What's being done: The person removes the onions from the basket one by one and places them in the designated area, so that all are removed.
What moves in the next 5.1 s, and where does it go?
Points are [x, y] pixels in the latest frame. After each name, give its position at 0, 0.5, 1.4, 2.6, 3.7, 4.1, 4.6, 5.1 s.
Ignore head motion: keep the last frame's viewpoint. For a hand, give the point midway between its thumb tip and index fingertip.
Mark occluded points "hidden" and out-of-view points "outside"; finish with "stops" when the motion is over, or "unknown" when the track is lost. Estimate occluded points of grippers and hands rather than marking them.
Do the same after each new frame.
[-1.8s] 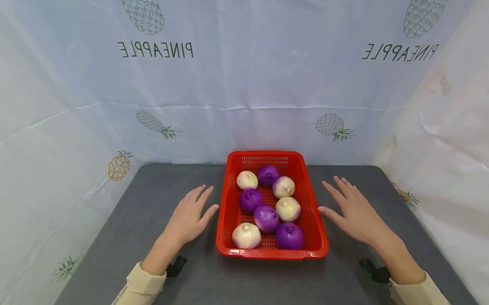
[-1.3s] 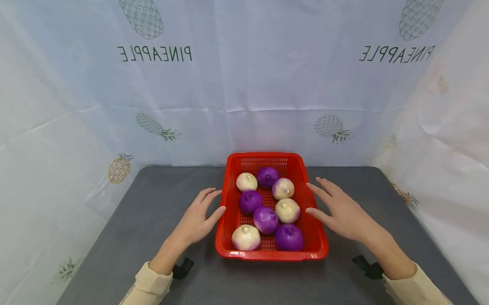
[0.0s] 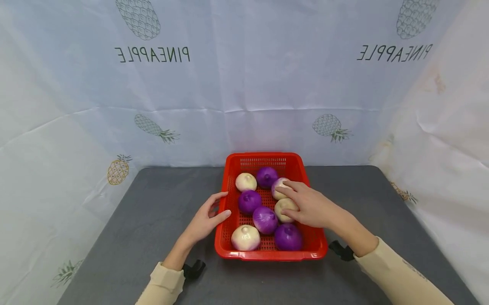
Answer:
white onion: [287, 210] [287, 210] [285, 211] [296, 195] [318, 171] [320, 177] [322, 184] [323, 184]
right hand: [280, 203] [277, 210] [278, 217] [294, 202] [315, 172] [316, 179] [319, 184] [320, 181]

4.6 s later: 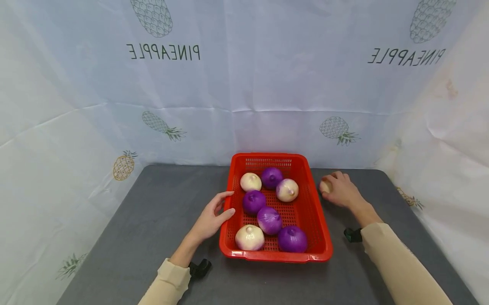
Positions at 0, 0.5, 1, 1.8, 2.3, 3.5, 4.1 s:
right hand: [324, 187] [326, 183] [327, 174] [327, 182] [310, 195] [279, 224] [282, 235]

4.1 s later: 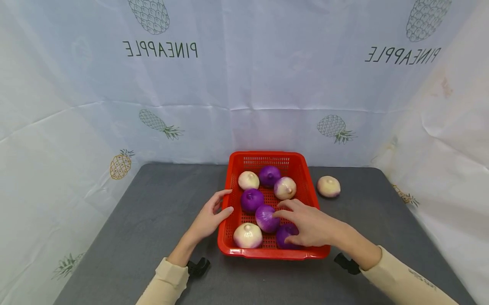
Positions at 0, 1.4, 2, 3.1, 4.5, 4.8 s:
dark purple onion: [290, 237] [289, 230] [291, 222] [325, 194] [355, 178] [355, 177]
right hand: [280, 233] [283, 236] [287, 230] [321, 200] [350, 182] [351, 180]

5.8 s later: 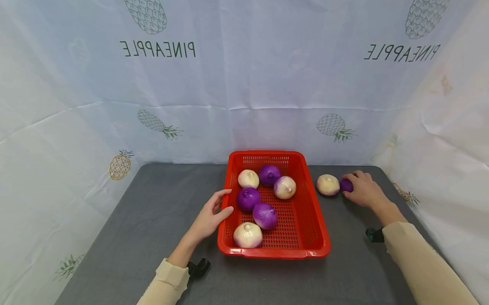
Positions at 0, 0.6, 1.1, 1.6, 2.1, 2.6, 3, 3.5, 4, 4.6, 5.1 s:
light purple onion: [264, 216] [264, 216] [264, 216] [264, 216] [264, 216] [264, 216] [264, 216] [264, 216] [266, 217] [274, 220] [279, 215]
right hand: [346, 187] [345, 176] [334, 171] [320, 172] [304, 180] [288, 193] [278, 205] [271, 217] [265, 226] [270, 229] [274, 225]

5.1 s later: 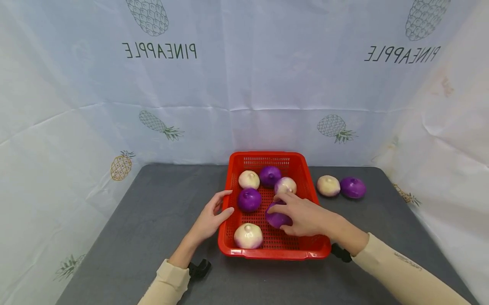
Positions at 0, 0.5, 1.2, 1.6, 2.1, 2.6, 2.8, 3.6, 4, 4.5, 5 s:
light purple onion: [280, 216] [288, 206] [314, 193] [332, 191] [339, 198] [336, 204] stops
right hand: [275, 225] [284, 214] [312, 202] [329, 198] [335, 202] [333, 208] [332, 209] [333, 196] [326, 186] [302, 183] [288, 189]

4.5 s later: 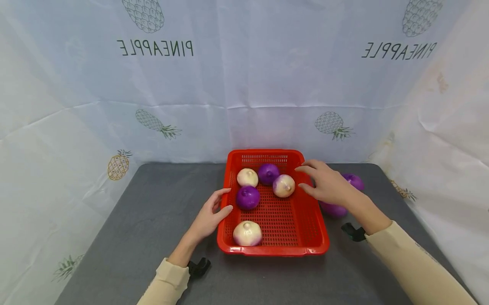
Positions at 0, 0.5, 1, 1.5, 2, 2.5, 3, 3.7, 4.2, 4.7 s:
white onion with purple patch: [283, 186] [283, 186] [283, 188] [283, 196] [281, 199] [279, 206] [286, 208] [308, 203] [328, 199] [355, 191]
right hand: [300, 180] [286, 187] [279, 192] [277, 200] [277, 204] [275, 209] [282, 212] [305, 208] [325, 203] [353, 193]

